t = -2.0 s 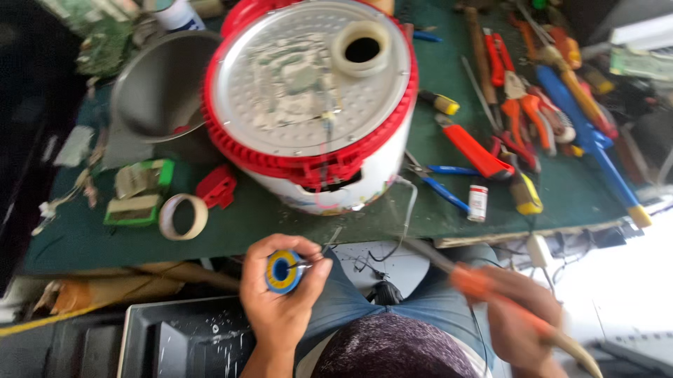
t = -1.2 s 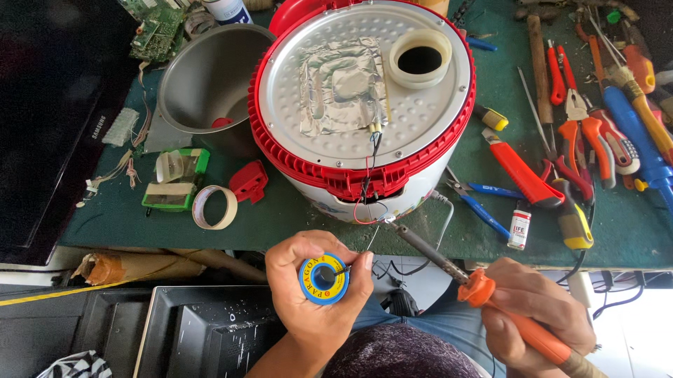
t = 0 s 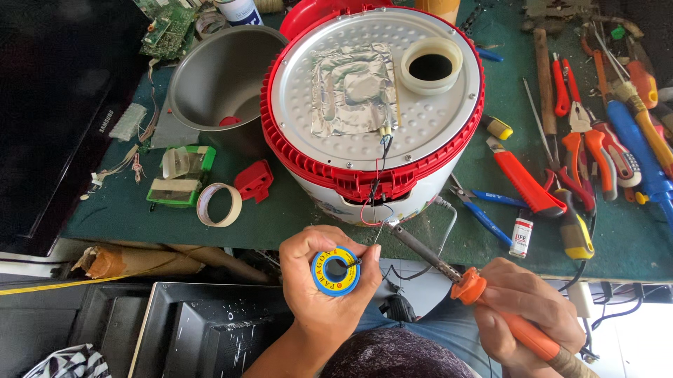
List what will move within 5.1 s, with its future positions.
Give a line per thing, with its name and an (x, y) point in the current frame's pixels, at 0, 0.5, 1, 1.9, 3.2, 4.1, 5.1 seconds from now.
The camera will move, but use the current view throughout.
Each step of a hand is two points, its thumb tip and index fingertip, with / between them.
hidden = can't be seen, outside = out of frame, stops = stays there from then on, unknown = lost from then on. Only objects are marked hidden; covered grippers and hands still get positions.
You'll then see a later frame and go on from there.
blue and yellow solder spool: (335, 271) (336, 269) (338, 268) (341, 266) (346, 267) (349, 263) (273, 226)
orange-handled soldering iron: (470, 287) (471, 286) (471, 286) (471, 286) (475, 287) (478, 288) (555, 326)
left hand: (376, 250)/(332, 249) (378, 248)/(334, 247) (378, 246)/(336, 244) (381, 243)/(339, 244) (382, 248)/(339, 248) (385, 243)/(345, 243) (290, 221)/(263, 213)
right hand: (483, 315)/(490, 296) (482, 312)/(489, 296) (481, 311)/(488, 295) (483, 307)/(491, 294) (491, 310)/(496, 296) (494, 313)/(497, 295) (600, 333)/(583, 330)

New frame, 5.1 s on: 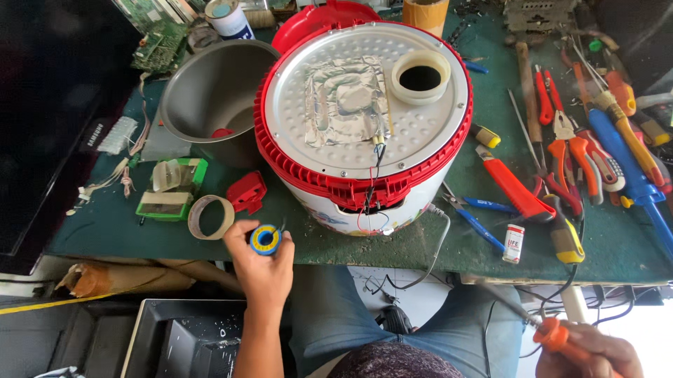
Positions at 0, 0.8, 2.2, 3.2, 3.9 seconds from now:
blue and yellow solder spool: (266, 240) (274, 217) (270, 224) stops
orange-handled soldering iron: (551, 334) (511, 358) outside outside outside
left hand: (284, 235)/(256, 227) (282, 221)/(268, 205) (374, 345)/(374, 323) (371, 344)/(392, 330) (344, 310)/(354, 291)
right hand: (594, 340)/(578, 337) outside/(507, 373) outside outside outside

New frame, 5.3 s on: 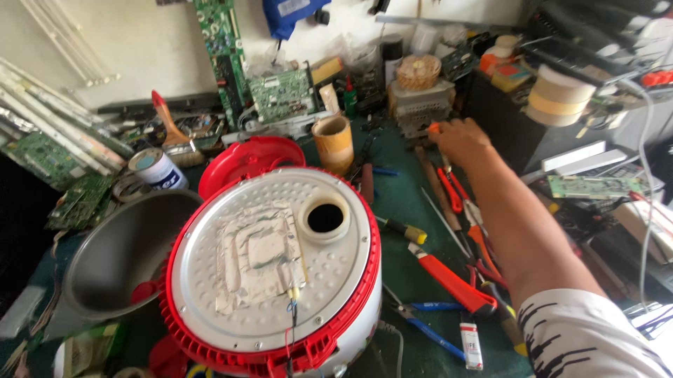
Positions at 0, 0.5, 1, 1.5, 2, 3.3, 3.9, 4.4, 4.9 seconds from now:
orange-handled soldering iron: (435, 130) (434, 145) stops
right hand: (444, 140)/(434, 139) (424, 146)/(439, 149) unknown

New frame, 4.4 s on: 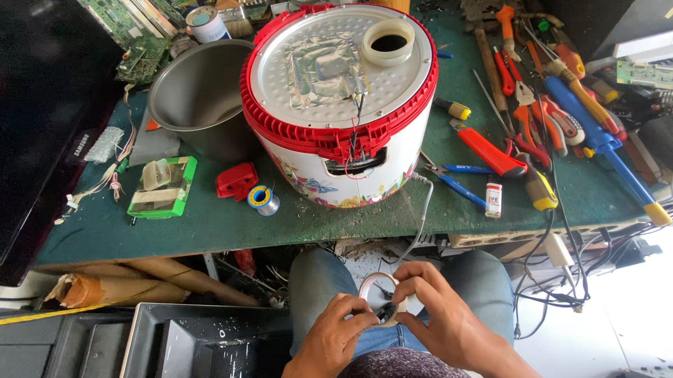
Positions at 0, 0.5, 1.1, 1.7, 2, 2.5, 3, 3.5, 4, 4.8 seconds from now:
thin masking tape roll: (381, 298) (378, 293) (369, 288) (362, 285) (356, 284) (358, 287) (361, 293) (362, 296) (359, 288) (354, 303)
left hand: (368, 321)/(378, 321) (364, 316)/(375, 313) (360, 315)/(369, 308) (349, 311)/(360, 307) (344, 312)/(357, 307) (347, 316)/(358, 312) (352, 320)/(355, 315) (357, 324)/(357, 307) (370, 296)/(357, 285) (357, 299)/(361, 287)
right hand: (401, 314)/(396, 302) (395, 306)/(393, 291) (392, 297)/(389, 256) (383, 296)/(375, 256) (379, 297)/(373, 254) (384, 281)/(368, 267) (391, 282)/(387, 263) (379, 291)/(385, 289) (375, 276)/(386, 276) (463, 170)/(464, 171)

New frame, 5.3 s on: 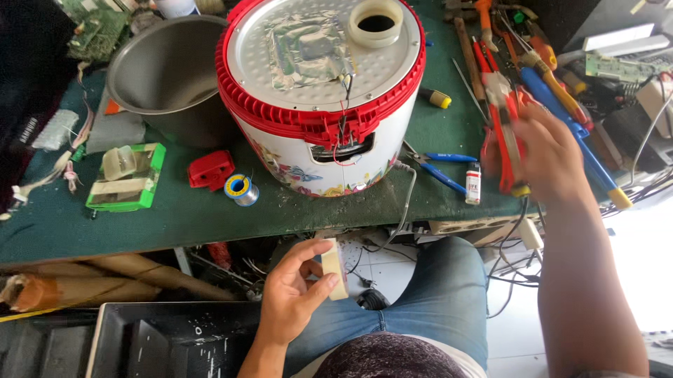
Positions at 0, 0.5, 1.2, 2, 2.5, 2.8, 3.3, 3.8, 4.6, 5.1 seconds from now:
thin masking tape roll: (332, 270) (333, 258) (333, 262) (331, 266) (200, 191) (185, 200) stops
red utility knife: (506, 142) (420, 261) (360, 256) (379, 238) (507, 116) (495, 107) (507, 120) stops
small piece of masking tape: hidden hidden hidden (327, 233) (289, 220) (264, 212) (353, 223) (394, 189) (372, 161) (349, 167)
left hand: (334, 277)/(331, 248) (342, 268)/(334, 236) (342, 269)/(330, 239) (334, 269)/(321, 234) (204, 199)/(193, 167) (287, 247)/(241, 210) (364, 256)/(337, 221) (339, 203)/(340, 188) (338, 177)/(329, 154) (344, 179)/(331, 154)
right hand: (514, 135)/(488, 130) (417, 276)/(410, 245) (375, 261)/(357, 242) (389, 246)/(373, 227) (496, 130)/(506, 103) (475, 115)/(495, 97) (365, 220)/(360, 212) (404, 186)/(406, 181) (372, 173)/(375, 153) (357, 168)/(361, 153)

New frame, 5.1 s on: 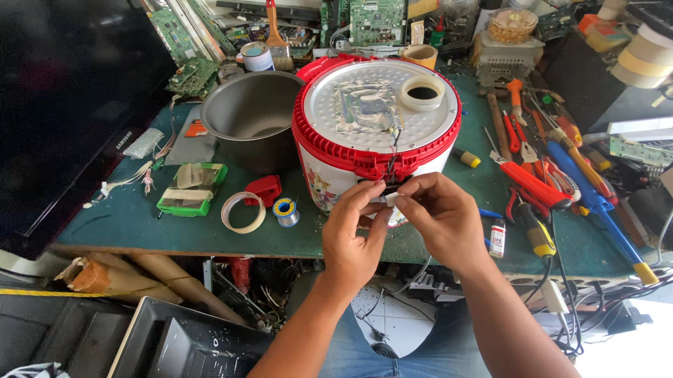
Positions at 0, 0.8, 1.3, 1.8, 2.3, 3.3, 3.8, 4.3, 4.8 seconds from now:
left hand: (386, 208)/(380, 185) (385, 208)/(382, 184) (383, 207)/(383, 184) (381, 210)/(372, 205) (377, 215)/(376, 203) (382, 206)/(378, 202) (375, 201)/(377, 201) stops
right hand: (397, 202)/(402, 190) (388, 204)/(409, 178) (389, 202)/(412, 174) (388, 203)/(417, 184) (390, 205)/(416, 188) (392, 201)/(418, 186) (392, 200)/(415, 187) (393, 208)/(408, 205) (389, 201)/(391, 195)

